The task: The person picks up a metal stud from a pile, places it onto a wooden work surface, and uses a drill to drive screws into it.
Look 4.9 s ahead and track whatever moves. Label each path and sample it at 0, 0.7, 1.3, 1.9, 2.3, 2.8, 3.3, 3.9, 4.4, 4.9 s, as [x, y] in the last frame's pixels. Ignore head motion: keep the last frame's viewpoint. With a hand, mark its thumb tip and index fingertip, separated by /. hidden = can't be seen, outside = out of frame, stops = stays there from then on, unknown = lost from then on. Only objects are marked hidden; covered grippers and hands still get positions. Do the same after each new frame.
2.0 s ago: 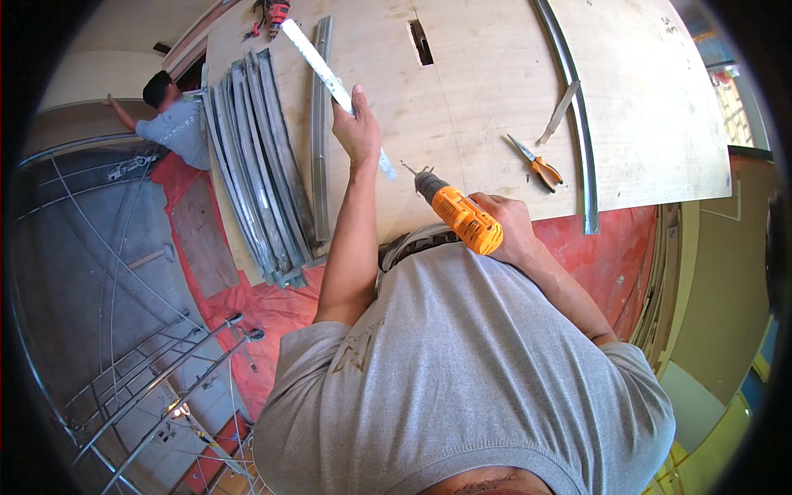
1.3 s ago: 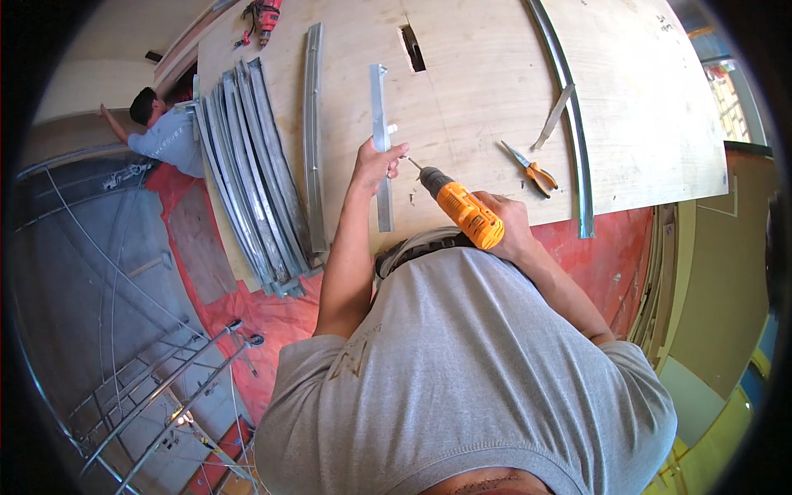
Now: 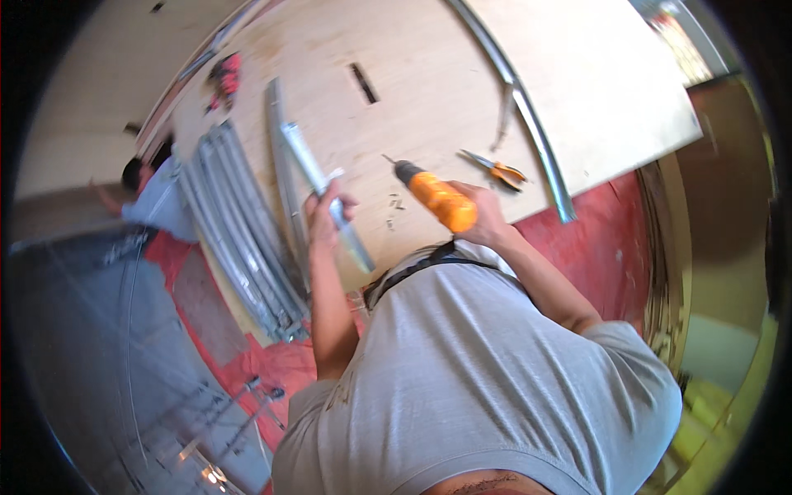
orange cordless drill: [441, 199] [430, 145] [442, 132] stops
short metal angle strip: [327, 194] [317, 217] [329, 228] [334, 223] [328, 231] [319, 241] [317, 235] [417, 126] [539, 103] [486, 77]
orange-handled needle-nose pliers: [497, 170] [497, 170] [497, 170] [497, 170] [497, 170] [496, 172] [488, 183] stops
small screw: hidden hidden [490, 187] [489, 185] [413, 206] [420, 192] stops
left hand: [333, 182]/[339, 192] [326, 203]/[329, 211] [337, 213]/[339, 220] [342, 208]/[345, 213] [336, 217]/[337, 221] [329, 227]/[330, 231] [325, 217]/[333, 226] [345, 182]/[349, 176] [331, 214]/[332, 211] [326, 250]/[328, 244]
right hand: [442, 217]/[441, 192] [451, 155]/[448, 138] [487, 194]/[494, 195] [482, 191]/[485, 188] [414, 212]/[414, 209] [501, 182]/[503, 170] [469, 198]/[477, 181] [427, 194]/[430, 188] [544, 146]/[553, 139] [500, 130]/[501, 130]

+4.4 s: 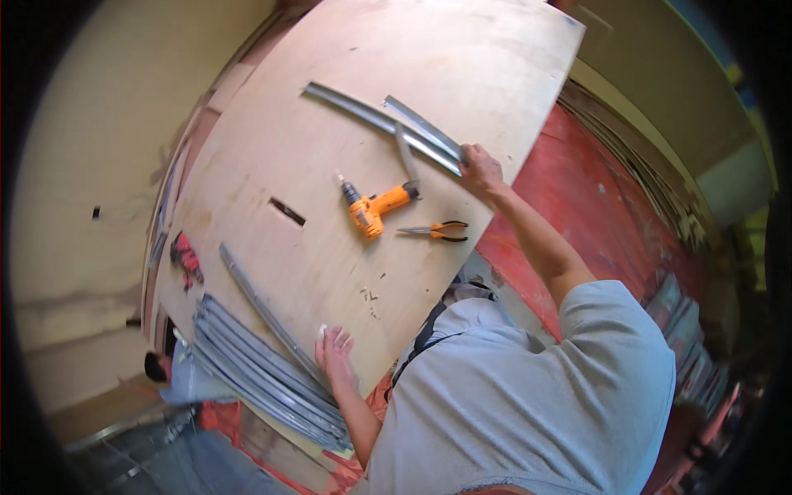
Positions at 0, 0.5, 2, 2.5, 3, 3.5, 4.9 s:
orange cordless drill: [371, 212] [371, 212] [375, 211] [382, 208] [380, 205] [371, 219] [373, 352]
short metal angle strip: [429, 130] [371, 144] [318, 313] [285, 264] [285, 273] stops
long metal stud: [269, 321] [269, 321] [269, 321] [269, 321] [269, 321] [293, 344] [359, 329]
left hand: [324, 334]/[325, 330] [336, 364]/[337, 357] [316, 296]/[311, 297] [279, 262]/[263, 263] [313, 374]/[312, 378] [347, 371]/[339, 370] [401, 345]/[397, 346]
right hand: [459, 163]/[462, 151] [412, 180]/[415, 178] [395, 208]/[378, 189] [402, 206]/[384, 189] [400, 205]/[383, 185] [390, 217]/[379, 202] [395, 349]/[389, 341]

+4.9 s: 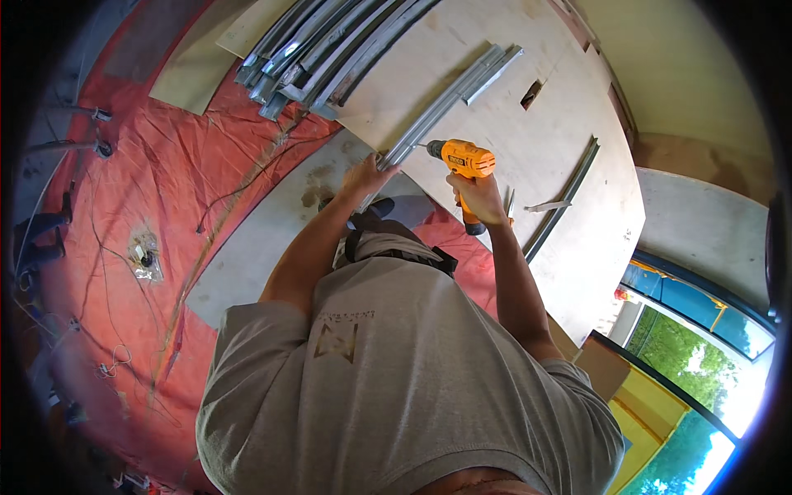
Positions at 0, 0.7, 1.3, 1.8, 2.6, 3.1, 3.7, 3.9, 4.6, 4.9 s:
orange cordless drill: [467, 161] [465, 159] [462, 147] [464, 141] [466, 143] [466, 144] [522, 178] [524, 192] [514, 128] [505, 115]
long metal stud: [421, 127] [422, 129] [420, 130] [421, 132] [430, 118] [432, 116] [434, 110] [437, 106] [450, 96] [447, 96]
left hand: [400, 171]/[380, 161] [403, 157]/[397, 167] [404, 156]/[395, 168] [402, 155]/[392, 166] [407, 150]/[412, 130] [411, 149]/[415, 131] [440, 153]/[445, 131] [450, 147]/[449, 124] [445, 110]/[450, 86] [447, 107]/[453, 86]
right hand: [452, 180]/[455, 174] [450, 177]/[453, 176] [454, 170]/[454, 163] [455, 166]/[456, 159] [459, 166]/[458, 159] [461, 165]/[458, 158] [505, 189]/[505, 187] [506, 200]/[506, 198] [500, 140]/[499, 140] [494, 127]/[494, 127]

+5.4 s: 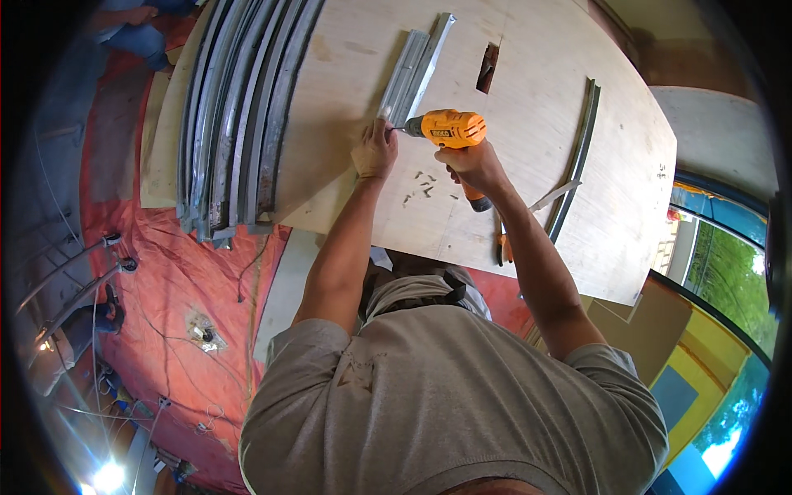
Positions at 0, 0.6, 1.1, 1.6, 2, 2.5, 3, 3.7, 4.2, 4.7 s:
orange cordless drill: [453, 130] [437, 124] [424, 126] [484, 192] [496, 149] [459, 57] [454, 51] [452, 52] [437, 35] [433, 33]
left hand: [393, 132]/[388, 111] [394, 129]/[391, 121] [388, 129]/[386, 122] [405, 144]/[398, 134] [394, 145]/[381, 124] [387, 144]/[368, 127] stops
right hand: [442, 155]/[446, 150] [438, 148]/[436, 140] [431, 152]/[434, 144] [466, 210]/[470, 201] [476, 163]/[479, 162] [454, 82]/[456, 84] [452, 78]/[455, 80] [451, 78]/[456, 80] [442, 65]/[446, 67] [441, 64]/[446, 66]

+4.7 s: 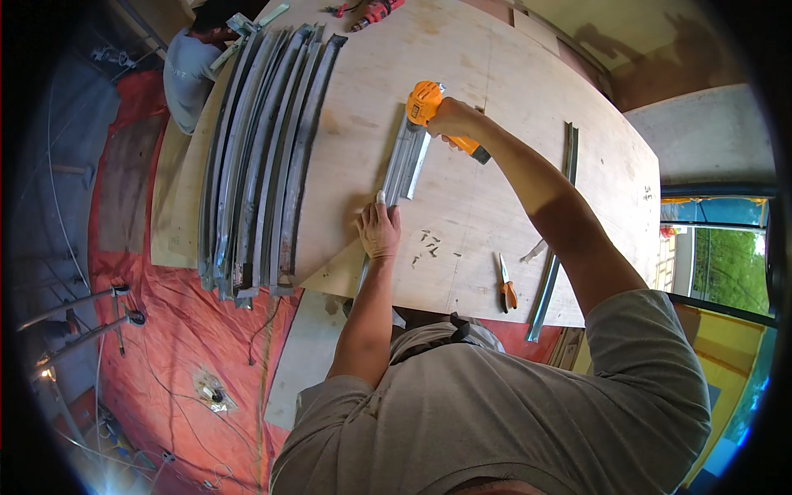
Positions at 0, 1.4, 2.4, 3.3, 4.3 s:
orange cordless drill: [428, 106] [481, 216] [489, 215] stops
long metal stud: [389, 194] [381, 194] [377, 210] [343, 217] [394, 248]
left hand: [398, 207]/[380, 194] [387, 215]/[368, 194] [366, 320]/[328, 301] [315, 316]/[323, 303] [348, 250]/[395, 242]
right hand: [437, 134]/[441, 135] [491, 227]/[495, 207] [391, 154]/[394, 155] [437, 252]/[440, 247] [435, 304]/[436, 298]

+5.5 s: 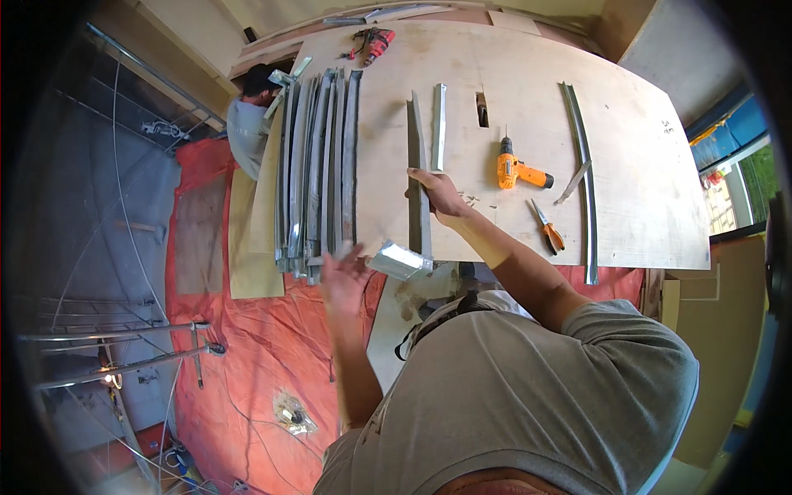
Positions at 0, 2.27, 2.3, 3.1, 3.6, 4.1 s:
long metal stud: [418, 179] [426, 202] [426, 202] [427, 199] [431, 201] [434, 203]
left hand: [328, 253]/[350, 243] [431, 284]/[424, 282] [431, 284]/[424, 281] [429, 278]/[421, 274] [438, 287]/[428, 282] [442, 294]/[431, 287]
right hand: [414, 169]/[412, 186] [415, 208]/[425, 218] [416, 208]/[426, 218] [427, 174]/[439, 187] [416, 183]/[433, 183] [422, 191]/[437, 189]

